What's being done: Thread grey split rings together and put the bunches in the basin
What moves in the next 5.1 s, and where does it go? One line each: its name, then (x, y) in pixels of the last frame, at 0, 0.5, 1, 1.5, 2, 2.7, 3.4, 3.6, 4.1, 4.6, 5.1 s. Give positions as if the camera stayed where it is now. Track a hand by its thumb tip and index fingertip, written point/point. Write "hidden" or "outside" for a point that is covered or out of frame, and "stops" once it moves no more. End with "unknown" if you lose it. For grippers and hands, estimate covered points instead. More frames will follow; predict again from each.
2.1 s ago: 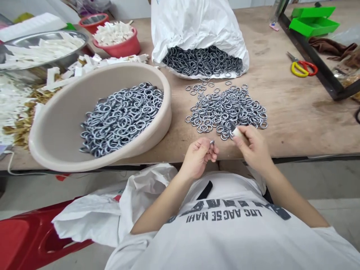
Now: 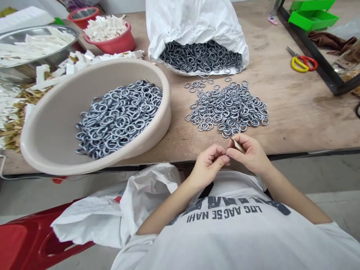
small white-handled blade: (238, 146) (229, 154) (235, 143) (241, 133) (230, 148) (227, 145) (235, 131) (230, 142) (217, 153) (217, 156) (218, 144)
bunch of grey rings: (226, 152) (225, 151) (229, 164) (208, 158) (213, 152) (222, 159) (204, 160) (215, 154) (212, 158) (213, 160) (210, 157)
left hand: (229, 157)/(225, 158) (228, 159)/(223, 161) (229, 167)/(225, 170) (213, 146)/(213, 146) (218, 151)/(218, 152) (224, 167)/(223, 169) (208, 142)/(210, 145) (220, 145)/(220, 154) (214, 143)/(212, 154) stops
right hand: (227, 149)/(230, 147) (230, 156)/(239, 164) (233, 139)/(238, 145) (233, 133)/(232, 139) (221, 147)/(224, 154) (228, 146)/(236, 155) (226, 132)/(232, 139) (220, 143)/(224, 149) (216, 157)/(223, 159) (215, 160)/(224, 162) (220, 142)/(228, 150)

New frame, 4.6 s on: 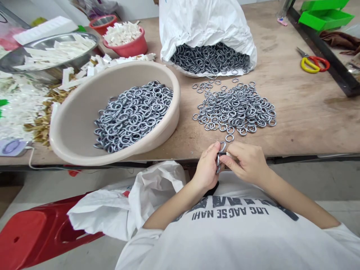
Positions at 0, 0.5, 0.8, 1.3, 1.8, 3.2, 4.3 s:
small white-handled blade: (224, 154) (225, 142) (232, 139) (236, 139) (240, 134) (230, 141) (227, 139)
bunch of grey rings: (219, 157) (217, 155) (208, 155) (204, 150) (211, 147) (222, 159) (215, 150)
left hand: (221, 141)/(219, 152) (220, 140)/(217, 153) (212, 143)/(212, 150) (205, 134)/(204, 144) (211, 133)/(214, 139) (230, 164)/(228, 168) (214, 138)/(215, 149)
right hand: (221, 158)/(231, 160) (227, 141)/(234, 149) (227, 140)/(232, 138) (230, 135)/(229, 142) (232, 129)/(231, 135) (232, 143)/(239, 152) (219, 141)/(220, 141)

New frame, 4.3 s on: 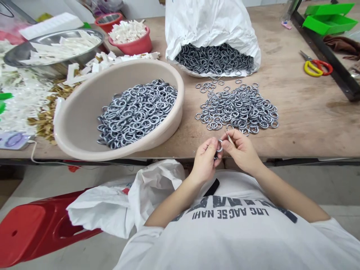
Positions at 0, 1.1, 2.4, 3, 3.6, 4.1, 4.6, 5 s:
small white-handled blade: (230, 139) (218, 125) (227, 138) (224, 151) (209, 126) (231, 133) (230, 139) (222, 149)
bunch of grey rings: (218, 149) (201, 151) (217, 152) (218, 151) (193, 151) (215, 147) (214, 152) (214, 153)
left hand: (217, 137)/(218, 149) (202, 141)/(203, 149) (219, 139)/(223, 146) (219, 141)/(219, 151) (194, 141)/(193, 149) (223, 141)/(221, 144) (219, 142)/(219, 152) (218, 145)/(217, 154)
right hand: (222, 140)/(223, 140) (216, 129)/(218, 125) (217, 145)/(217, 140) (222, 155)/(232, 160) (210, 128)/(212, 127) (224, 135)/(224, 139) (225, 142)/(229, 147) (220, 153)/(232, 157)

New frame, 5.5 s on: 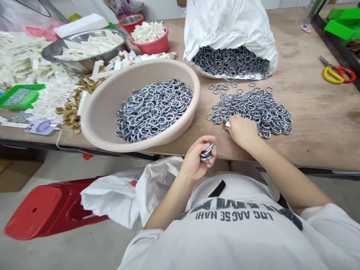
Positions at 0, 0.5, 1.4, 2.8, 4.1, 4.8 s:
small white-handled blade: (227, 124) (241, 134) (241, 138) (182, 98) hidden hidden
bunch of grey rings: (206, 152) (221, 148) (225, 157) (151, 98) hidden hidden
left hand: (211, 143)/(214, 141) (228, 137)/(226, 138) (232, 142)/(231, 150) (156, 94)/(158, 97) (231, 77)/(228, 72) (229, 82)/(226, 83)
right hand: (226, 128)/(231, 124) (234, 132)/(238, 140) (233, 141)/(231, 142) (167, 103)/(173, 98) (233, 76)/(234, 73) (269, 70)/(265, 75)

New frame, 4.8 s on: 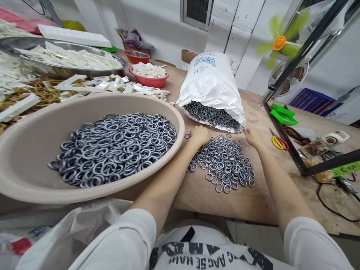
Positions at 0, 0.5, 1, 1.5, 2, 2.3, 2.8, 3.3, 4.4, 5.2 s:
small white-handled blade: hidden hidden hidden hidden hidden hidden hidden (218, 189) (210, 210) (199, 206)
bunch of grey rings: hidden hidden hidden hidden hidden hidden hidden hidden (205, 202) (194, 205)
pile of loose grey rings: (224, 160) (225, 160) (226, 161) (227, 162) (223, 160) (222, 160) (216, 166) (221, 164) stops
left hand: (210, 133)/(207, 131) (219, 125)/(219, 118) (227, 126)/(225, 123) (228, 134)/(226, 133) (214, 131)/(212, 128) (212, 135)/(211, 135) (192, 176)/(196, 170) (199, 190)/(200, 188) (207, 214)/(202, 215) (193, 210)/(190, 216)
right hand: (240, 131)/(237, 132) (236, 132)/(236, 130) (234, 124)/(232, 122) (225, 133)/(225, 130) (223, 131)/(224, 128) (218, 134)/(217, 131) (228, 155)/(222, 143) (213, 192)/(209, 181) (212, 214)/(210, 215) (197, 211)/(199, 208)

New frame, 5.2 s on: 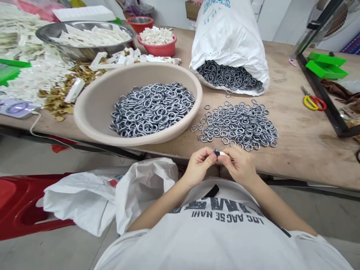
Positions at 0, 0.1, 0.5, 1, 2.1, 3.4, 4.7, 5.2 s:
small white-handled blade: (221, 154) (220, 153) (227, 154) (226, 141) (226, 145) (221, 159) (228, 143) (226, 149)
left hand: (216, 155)/(214, 161) (216, 158)/(214, 164) (223, 167)/(218, 172) (211, 148)/(213, 153) (218, 158)/(215, 151) (219, 161)/(217, 161) (222, 150)/(222, 151) (220, 157)/(219, 158)
right hand: (220, 156)/(221, 157) (222, 152)/(223, 153) (220, 160)/(220, 158) (230, 143)/(228, 142) (220, 145)/(219, 153) (222, 162)/(226, 167) (223, 144)/(221, 147) (223, 152)/(223, 152)

